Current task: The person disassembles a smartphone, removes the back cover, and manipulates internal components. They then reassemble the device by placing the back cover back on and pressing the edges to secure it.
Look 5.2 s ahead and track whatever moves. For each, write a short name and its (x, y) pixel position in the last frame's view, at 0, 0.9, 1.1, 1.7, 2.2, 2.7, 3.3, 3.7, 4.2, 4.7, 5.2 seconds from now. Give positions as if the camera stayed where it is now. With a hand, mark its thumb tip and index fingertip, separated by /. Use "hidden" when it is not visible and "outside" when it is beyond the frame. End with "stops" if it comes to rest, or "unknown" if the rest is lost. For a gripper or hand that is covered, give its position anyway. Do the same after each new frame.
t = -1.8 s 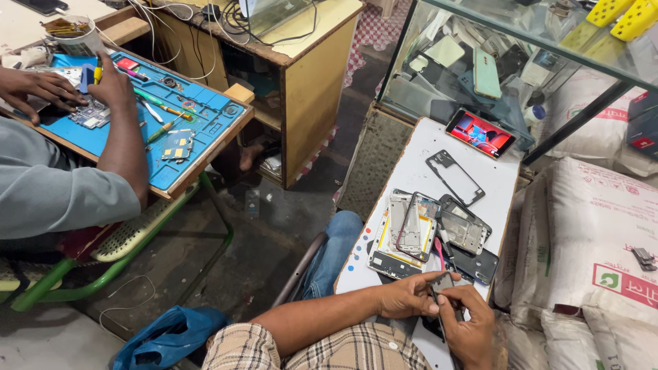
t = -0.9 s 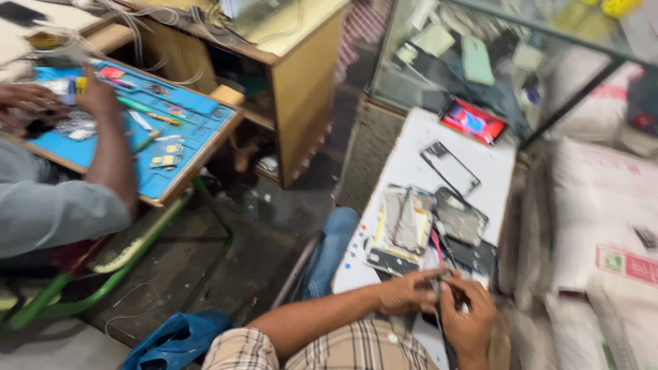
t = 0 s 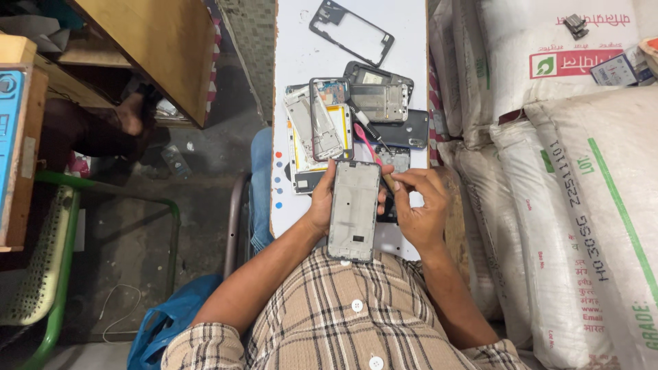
light grey metal phone chassis: (354, 211) (369, 199) (377, 226) (377, 207) (380, 199) (377, 206) (370, 206) (376, 206) (378, 201) (365, 203) (370, 205)
left hand: (326, 158)/(388, 169) (333, 181)/(357, 157) (345, 165)/(396, 182) (363, 173)/(402, 190) (366, 179)/(394, 195) (364, 181)/(392, 199) (361, 180)/(394, 190) (359, 182)/(401, 186) (352, 190)/(385, 168) (316, 164)/(376, 161) (327, 167)/(374, 171)
right hand: (398, 183)/(396, 175) (401, 194)/(401, 189) (407, 202)/(408, 197) (387, 210)/(383, 188) (349, 227)/(350, 222) (357, 215)/(362, 211) (399, 171)/(405, 173) (417, 167)/(422, 164) (402, 175)/(405, 169) (371, 186)/(373, 179) (344, 187)/(348, 181)

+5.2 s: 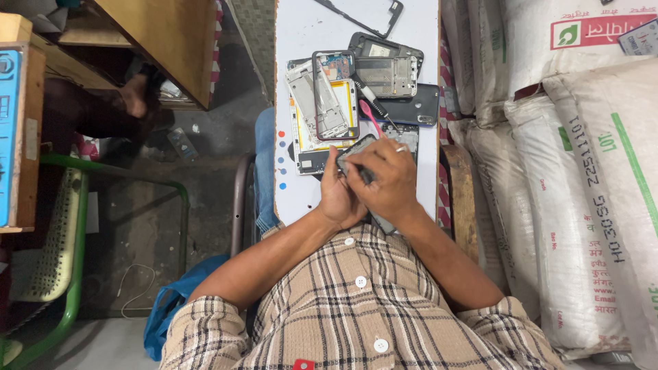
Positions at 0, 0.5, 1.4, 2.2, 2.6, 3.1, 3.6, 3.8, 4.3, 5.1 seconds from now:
light grey metal phone chassis: (374, 185) (382, 179) (378, 188) (379, 188) (379, 188) (369, 184) (300, 212) (300, 212) (302, 143) (343, 133)
thin red and black phone rim: (335, 96) (335, 96) (335, 96) (335, 96) (335, 96) (335, 96) (335, 96) (337, 92) (417, 119) (347, 132)
left hand: (329, 146)/(379, 149) (336, 149)/(385, 145) (340, 153)/(379, 148) (340, 153)/(380, 148) (341, 154)/(379, 148) (310, 149)/(371, 136) (237, 184)/(290, 159) (253, 194)/(285, 162) (246, 159)/(295, 148) (307, 164)/(337, 161)
right hand: (347, 166)/(351, 159) (349, 178)/(352, 171) (379, 148)/(383, 144) (381, 149)/(385, 145) (379, 148)/(383, 146) (387, 158)/(389, 154) (359, 149)/(359, 133) (350, 140)/(347, 122) (390, 139)/(394, 132) (335, 196)/(334, 175)

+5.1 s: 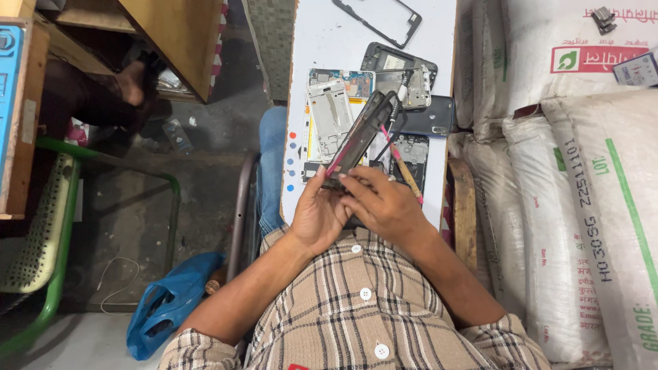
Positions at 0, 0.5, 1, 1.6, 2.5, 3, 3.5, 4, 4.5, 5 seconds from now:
light grey metal phone chassis: (357, 139) (364, 144) (364, 147) (380, 164) (386, 180) (379, 191) (375, 180) (367, 176) (362, 182) (361, 184)
thin red and black phone rim: (362, 139) (384, 150) (380, 161) (383, 172) (388, 192) (374, 198) (368, 202) (366, 203) (361, 182) (360, 184)
left hand: (319, 167)/(348, 166) (323, 171)/(354, 164) (318, 170)/(350, 167) (336, 184)/(359, 169) (376, 225)/(369, 170) (350, 164)/(380, 185) (364, 150)/(383, 134) (367, 148)/(391, 141) (361, 164)/(385, 168) (356, 179)/(382, 158)
right hand: (346, 201)/(347, 180) (365, 169)/(418, 129) (417, 149)/(428, 148) (425, 147)/(431, 147) (406, 156)/(410, 152) (395, 156)/(397, 160) (386, 160)/(394, 158) (379, 168)/(382, 167) (388, 142)/(379, 128) (386, 147)/(380, 134)

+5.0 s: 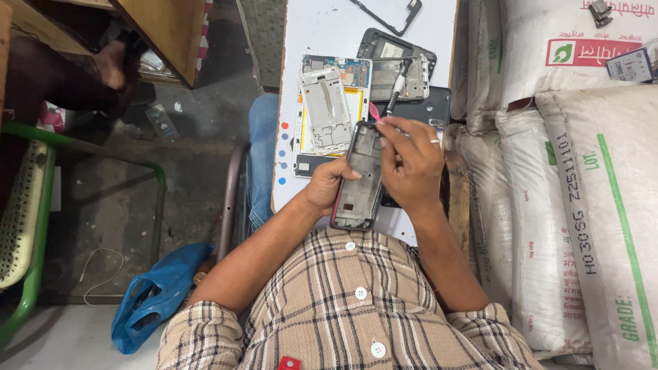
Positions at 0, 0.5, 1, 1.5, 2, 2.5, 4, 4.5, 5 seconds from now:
light grey metal phone chassis: (360, 177) (351, 158) (349, 151) (347, 149) (336, 156) (311, 169) (283, 164) (244, 151) (289, 159)
thin red and black phone rim: (359, 177) (347, 157) (342, 153) (344, 151) (346, 158) (413, 126) (441, 139) (426, 137) (384, 98)
left hand: (354, 171)/(381, 151) (334, 168)/(353, 91) (330, 159)/(345, 87) (339, 155)/(338, 89) (350, 146)/(333, 96) (316, 154)/(304, 108) (258, 143)/(260, 111) (216, 135)/(217, 100) (273, 138)/(276, 103)
right hand: (387, 140)/(381, 126) (374, 168)/(374, 171) (371, 177)/(369, 173) (338, 218)/(373, 150) (345, 210)/(368, 151) (401, 185)/(417, 138) (436, 187)/(448, 144) (412, 185)/(439, 144) (383, 176)/(424, 138)

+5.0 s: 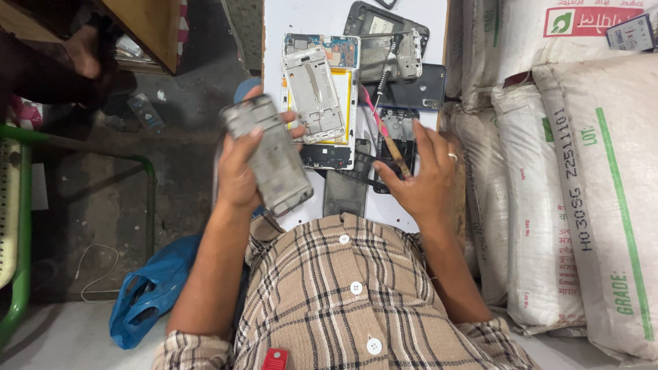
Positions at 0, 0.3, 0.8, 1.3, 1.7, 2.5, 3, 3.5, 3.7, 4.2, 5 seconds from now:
light grey metal phone chassis: (268, 156) (287, 107) (282, 107) (278, 111) (294, 107) (322, 105) (337, 114) stops
thin red and black phone rim: (396, 87) (396, 87) (396, 87) (396, 87) (396, 87) (396, 87) (396, 87) (396, 87) (396, 87) (396, 87) (407, 132)
dark grey phone chassis: (345, 191) (329, 194) (340, 183) (409, 166) (397, 136) (385, 161) (379, 161) (364, 156) (313, 129) (305, 128) (312, 122)
left hand: (256, 131)/(258, 92) (288, 82)/(270, 42) (295, 82)/(258, 32) (311, 94)/(288, 43) (325, 104)/(298, 45) (327, 111)/(302, 55) (325, 110)/(306, 65) (355, 180)/(370, 151) (288, 126)/(337, 125) (287, 121)/(322, 102) (291, 116)/(328, 95)
right hand: (375, 165)/(417, 123) (314, 222)/(354, 187) (344, 208)/(361, 168) (467, 186)/(417, 153) (445, 149)/(403, 134) (402, 162)/(408, 149) (412, 169)/(419, 160) (438, 144)/(413, 110) (376, 121)/(416, 72) (361, 135)/(408, 84) (388, 131)/(400, 110)

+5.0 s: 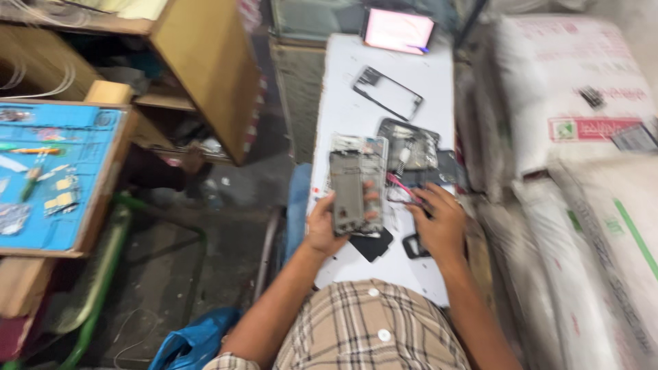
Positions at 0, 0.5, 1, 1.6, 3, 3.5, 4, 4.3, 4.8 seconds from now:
thin red and black phone rim: (408, 192) (367, 193) (364, 187) (362, 191) (385, 235) (398, 239) (398, 248) (391, 250) (395, 245)
dark grey phone chassis: (347, 193) (362, 197) (358, 193) (356, 196) (386, 235) (401, 240) (400, 248) (390, 254) (391, 250)
left hand: (330, 191)/(360, 177) (340, 187)/(383, 188) (356, 192)/(385, 195) (362, 199)/(381, 198) (375, 254)/(409, 246) (394, 240)/(396, 227) (392, 236)/(393, 227) (384, 201)/(381, 212) (388, 208)/(386, 214)
right hand: (409, 206)/(418, 190) (377, 219)/(376, 201) (370, 238)/(372, 216) (373, 241)/(371, 221) (416, 200)/(409, 192) (436, 209)/(432, 204) (431, 213)/(426, 206) (416, 214)/(412, 205) (419, 206)/(416, 203)

